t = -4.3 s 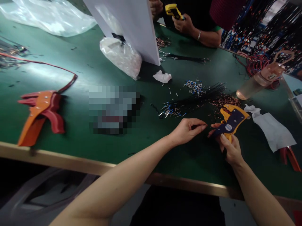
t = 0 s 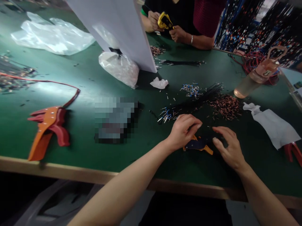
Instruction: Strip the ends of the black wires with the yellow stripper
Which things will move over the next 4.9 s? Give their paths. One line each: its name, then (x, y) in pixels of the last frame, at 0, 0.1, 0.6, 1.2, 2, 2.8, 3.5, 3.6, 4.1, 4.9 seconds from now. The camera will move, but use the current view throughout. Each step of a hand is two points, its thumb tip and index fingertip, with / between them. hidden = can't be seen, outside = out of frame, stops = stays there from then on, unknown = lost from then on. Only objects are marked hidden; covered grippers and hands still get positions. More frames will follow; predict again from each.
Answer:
yellow and blue wire stripper: (198, 144) (198, 144) (198, 144) (198, 144) (216, 130) (213, 126) (207, 124) (208, 124) (211, 125) (251, 126)
thin black wire: (194, 126) (199, 131) (200, 132) (185, 119) (176, 111) (190, 125) (189, 124) (190, 125) (191, 126) (188, 96)
left hand: (200, 124)/(201, 126) (204, 129)/(204, 132) (205, 132)/(205, 135) (193, 116)/(193, 118) (186, 108)/(186, 109) (203, 123)/(202, 124) (202, 122)/(203, 123) (201, 123)/(203, 123) (202, 123)/(204, 124) (189, 94)/(188, 95)
right hand: (212, 138)/(210, 130) (215, 135)/(212, 132) (217, 135)/(216, 139) (229, 124)/(231, 118) (223, 135)/(212, 130) (205, 139)/(204, 132) (201, 135)/(202, 134) (202, 134)/(203, 135) (205, 133)/(206, 137) (236, 132)/(234, 127)

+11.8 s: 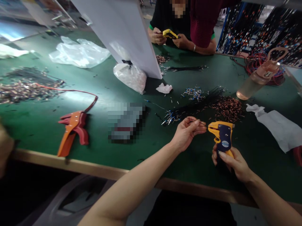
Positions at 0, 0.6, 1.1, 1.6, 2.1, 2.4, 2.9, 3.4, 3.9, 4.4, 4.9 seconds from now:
yellow and blue wire stripper: (224, 141) (223, 139) (239, 134) (231, 134) (258, 135) (236, 128) (209, 141) (214, 142) stops
thin black wire: (176, 116) (174, 114) (176, 115) (177, 118) (175, 115) (175, 116) (177, 117) (194, 129) (197, 131) (198, 132) (200, 132)
left hand: (202, 120)/(196, 121) (201, 120)/(197, 120) (203, 121)/(198, 121) (207, 124)/(202, 128) (200, 117)/(194, 122) (198, 116)/(194, 122) (198, 116)/(193, 121) (213, 133)/(208, 136) (210, 133)/(210, 141) stops
right hand: (219, 153)/(214, 151) (220, 151)/(214, 149) (230, 147)/(223, 134) (224, 146)/(216, 140) (241, 143)/(231, 132) (228, 138)/(232, 127) (211, 149)/(211, 137) (219, 141)/(219, 144) (218, 149)/(221, 155) (219, 152)/(223, 157) (221, 152)/(223, 157)

